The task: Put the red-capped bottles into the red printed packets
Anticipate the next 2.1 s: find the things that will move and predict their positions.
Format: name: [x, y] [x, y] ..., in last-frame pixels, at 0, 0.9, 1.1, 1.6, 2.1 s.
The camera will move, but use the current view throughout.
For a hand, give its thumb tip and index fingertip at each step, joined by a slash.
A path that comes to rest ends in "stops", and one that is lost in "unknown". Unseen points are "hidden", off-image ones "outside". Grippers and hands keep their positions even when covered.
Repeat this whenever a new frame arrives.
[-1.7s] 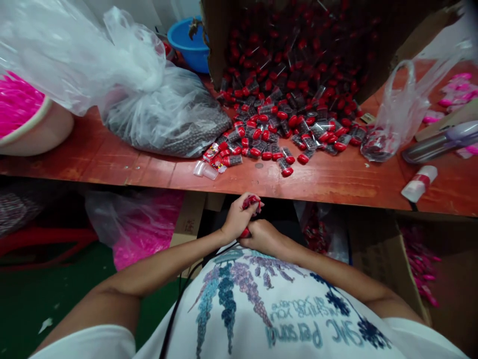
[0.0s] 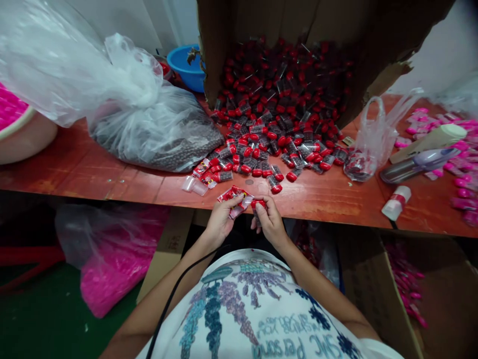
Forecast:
left hand: [245, 196]/[242, 195] [247, 192]/[244, 191] [246, 191]/[243, 190] [253, 195]/[249, 196] [257, 203]/[253, 203]
right hand: [258, 206]/[255, 201] [259, 205]/[257, 195] [258, 206]/[255, 196] [256, 207]/[257, 188] [253, 211]/[256, 185]

